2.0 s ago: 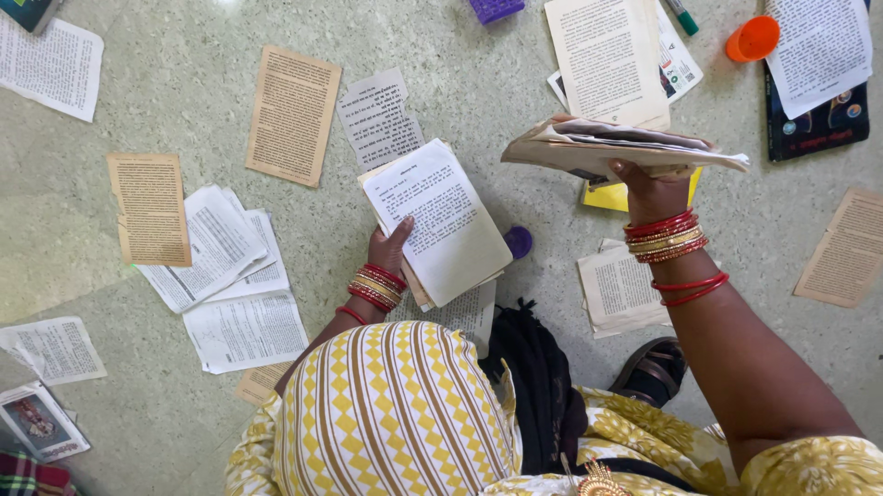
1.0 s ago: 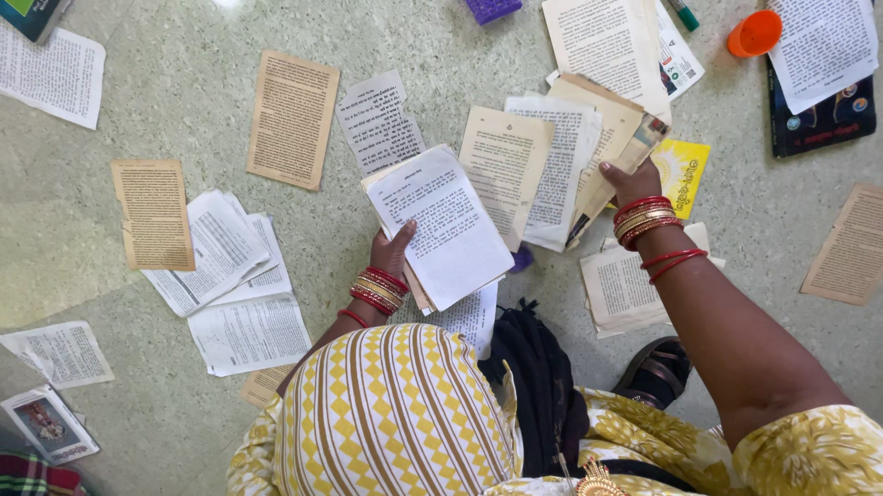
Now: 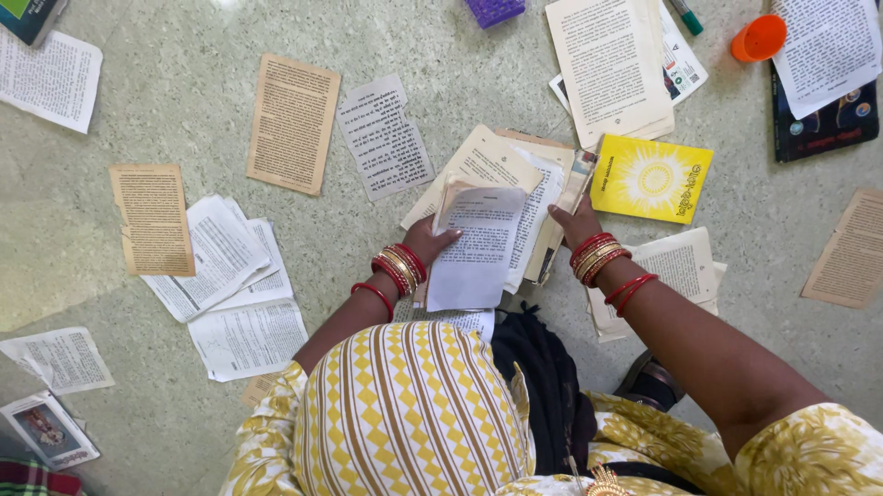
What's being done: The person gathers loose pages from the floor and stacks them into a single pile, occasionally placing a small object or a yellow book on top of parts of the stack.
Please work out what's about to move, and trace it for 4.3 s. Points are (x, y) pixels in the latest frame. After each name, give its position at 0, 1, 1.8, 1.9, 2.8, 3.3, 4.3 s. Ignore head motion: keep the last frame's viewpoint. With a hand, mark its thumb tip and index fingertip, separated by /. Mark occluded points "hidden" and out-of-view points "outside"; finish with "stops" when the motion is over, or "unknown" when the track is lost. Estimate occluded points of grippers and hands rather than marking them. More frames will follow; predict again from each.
stack of loose pages: (473, 245) (491, 263) (444, 229) (444, 228) (448, 229) (449, 231) (470, 220)
bundle of mixed aged pages: (531, 193) (532, 188) (547, 164) (554, 164) (571, 175) (575, 184) (478, 220)
left hand: (459, 229)/(454, 219) (472, 250)/(472, 244) (417, 220)/(419, 210) (416, 221)/(417, 210) (423, 221)/(425, 213) (423, 222)/(424, 214) (429, 220)/(445, 210)
right hand: (550, 207)/(564, 188) (532, 225)/(543, 205) (580, 186)/(579, 158) (588, 186)/(588, 155) (601, 197)/(602, 165) (594, 200)/(600, 169) (516, 219)/(534, 174)

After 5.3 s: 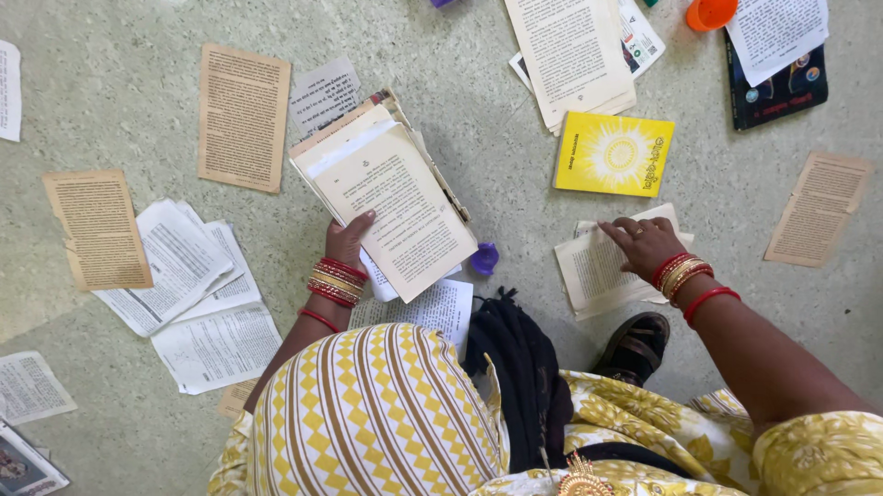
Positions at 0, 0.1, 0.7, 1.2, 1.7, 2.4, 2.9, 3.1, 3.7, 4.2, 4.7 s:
stack of loose pages: (385, 197) (385, 197) (389, 197) (389, 199) (391, 204) (393, 207) (408, 211) (431, 217) (428, 219) (473, 209) (509, 189)
small sheaf of cream pages: (617, 265) (618, 268) (605, 280) (545, 150) (519, 157) (494, 168) (415, 217) (410, 226) (396, 227) hidden hidden
small torn white page: (324, 96) (324, 96) (324, 96) (324, 96) (324, 96) (324, 96) (324, 96) (324, 96) (324, 96) (324, 96) (352, 142)
left hand: (371, 215)/(367, 198) (372, 215)/(368, 198) (374, 215)/(370, 198) (372, 214)/(369, 199) (376, 217)/(373, 204) (376, 218)/(375, 206) (394, 216)/(403, 209) (386, 221)/(408, 210) (407, 227)/(412, 216) (399, 213)/(392, 197) (384, 226)/(368, 189)
right hand: (622, 273)/(601, 222) (620, 271)/(609, 224) (619, 267)/(622, 251) (578, 148)/(597, 138) (561, 165)/(565, 144) (540, 187)/(544, 162) (482, 226)/(479, 199) (471, 234)/(471, 208) (474, 233)/(502, 168) (494, 226)/(499, 206) (523, 208)/(528, 181)

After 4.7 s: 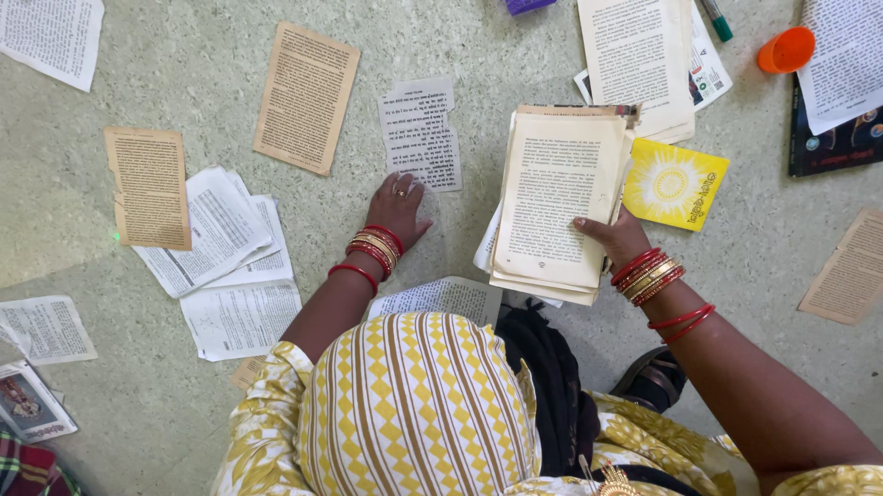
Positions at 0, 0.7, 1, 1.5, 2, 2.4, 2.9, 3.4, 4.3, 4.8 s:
stack of loose pages: (563, 203) (563, 197) (565, 196) (569, 194) (562, 200) (563, 203) (579, 195) (544, 195) (505, 210) (585, 174)
brown printed page: (306, 98) (308, 102) (315, 99) (419, 137) (455, 177) (453, 190) (459, 203) (499, 215) (497, 214) (583, 175)
left hand: (427, 222)/(418, 183) (330, 169)/(317, 155) (352, 164)/(341, 155) (426, 180)/(401, 149) (425, 182)/(437, 162) (439, 211)/(425, 164) (435, 209)/(425, 188) (474, 225)/(474, 190) (473, 226)/(461, 202) (439, 284)/(429, 246)
right hand: (576, 223)/(582, 197) (580, 221)/(587, 199) (582, 220)/(589, 197) (586, 221)/(592, 195) (580, 227)/(583, 200) (580, 228)/(588, 203) (591, 223)/(601, 197) (548, 229)/(553, 212) (554, 216)/(534, 204) (599, 201)/(617, 176)

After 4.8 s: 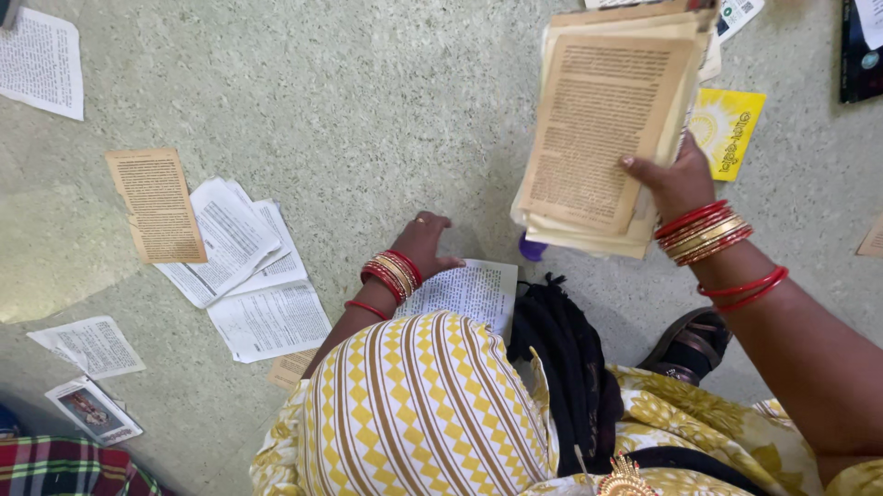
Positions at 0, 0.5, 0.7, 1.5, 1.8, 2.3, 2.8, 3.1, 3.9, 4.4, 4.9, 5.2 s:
stack of loose pages: (607, 131) (617, 134) (608, 135) (513, 186) (512, 189) (545, 179) (571, 154) (569, 156) (578, 148) (586, 149) (591, 150) (596, 145)
white page with Hindi text: (466, 293) (471, 268) (471, 225) (500, 198) (499, 200) (493, 202) (510, 174) (503, 178) (513, 169) (524, 169) (531, 170) (535, 168)
white textbook pages: (246, 267) (246, 267) (246, 267) (246, 267) (246, 267) (246, 267) (246, 267) (226, 256) (307, 198) (352, 194) (358, 197) (347, 194)
brown page with torn edge: (157, 205) (157, 205) (157, 205) (157, 205) (157, 205) (157, 205) (157, 205) (157, 205) (248, 90) (233, 93) stops
left hand: (461, 263)/(448, 224) (471, 252)/(468, 243) (446, 195)/(459, 188) (468, 189)/(460, 179) (478, 193)/(470, 174) (449, 174)/(438, 156) (249, 244)/(219, 265) (251, 247)/(212, 276) (342, 204)/(321, 175) (378, 201)/(348, 200) (392, 208)/(378, 209) (371, 202)/(360, 193)
right hand: (624, 160)/(643, 130) (629, 167)/(645, 134) (616, 169)/(630, 136) (548, 204)/(551, 179) (560, 190)/(547, 178) (562, 204)/(572, 177) (585, 182)/(596, 153) (581, 185)/(590, 152) (587, 182)/(599, 149) (595, 181)/(608, 145) (598, 182)/(613, 147) (601, 180)/(616, 145)

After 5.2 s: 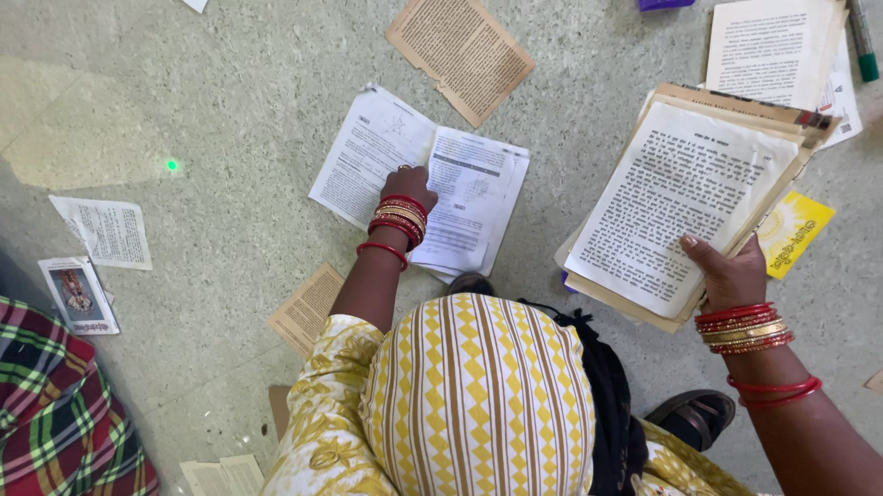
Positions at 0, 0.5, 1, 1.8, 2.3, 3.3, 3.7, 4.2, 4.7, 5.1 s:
stack of loose pages: (687, 204) (686, 203) (673, 207) (673, 207) (713, 201) (712, 201) (712, 202) (720, 199) (714, 199) (709, 201)
white page with Hindi text: (680, 209) (677, 207) (666, 211) (666, 211) (707, 205) (702, 206) (703, 207) (712, 202) (706, 204) (701, 205)
white textbook pages: (424, 180) (425, 178) (429, 181) (439, 185) (481, 176) (495, 231) (493, 232) (522, 189) (471, 178) (442, 119)
left hand: (432, 194)/(422, 182) (431, 192)/(409, 170) (434, 193)/(415, 177) (433, 186)/(427, 182) (460, 199)/(452, 185) (506, 282)/(493, 244) (513, 261)/(519, 247) (499, 223)/(499, 204) (459, 204)/(464, 177) (455, 179)/(448, 145)
right hand: (686, 237)/(705, 209) (686, 237)/(703, 209) (676, 238)/(692, 212) (674, 238)/(691, 212) (712, 235)/(732, 207) (709, 238)/(729, 210) (706, 237)/(727, 210) (716, 233)/(737, 204) (711, 236)/(732, 210) (706, 236)/(726, 205)

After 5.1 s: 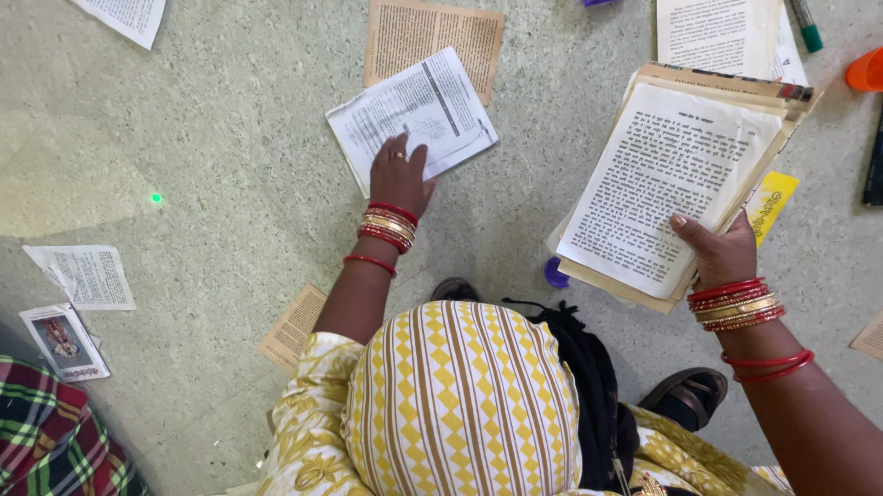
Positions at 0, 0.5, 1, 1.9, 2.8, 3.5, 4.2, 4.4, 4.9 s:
stack of loose pages: (675, 186) (668, 192) (655, 197) (676, 197) (576, 214) (609, 210) (633, 207) (630, 208) (630, 197)
white page with Hindi text: (668, 190) (663, 196) (649, 201) (669, 201) hidden hidden hidden hidden hidden
white textbook pages: (413, 124) (439, 140) (486, 192) (502, 194) (564, 219) (599, 213) (625, 210) (622, 213) (622, 201)
brown page with torn edge: (435, 45) (435, 45) (435, 45) (435, 45) (435, 45) (426, 64) (458, 176) (480, 183) (516, 193)
left hand: (431, 182)/(421, 149) (397, 137)/(384, 108) (441, 197)/(438, 178) (469, 222)/(474, 208) (525, 213)/(516, 199) (460, 149)/(446, 109) (463, 208)/(438, 178) (458, 198)/(461, 168) (495, 222)/(478, 142)
right hand: (674, 219)/(691, 189) (672, 224)/(687, 196) (660, 229)/(673, 202) (676, 227)/(694, 203) (631, 224)/(604, 218) (621, 235)/(635, 213) (641, 231)/(657, 206) (639, 233)/(655, 208) (634, 222)/(653, 202)

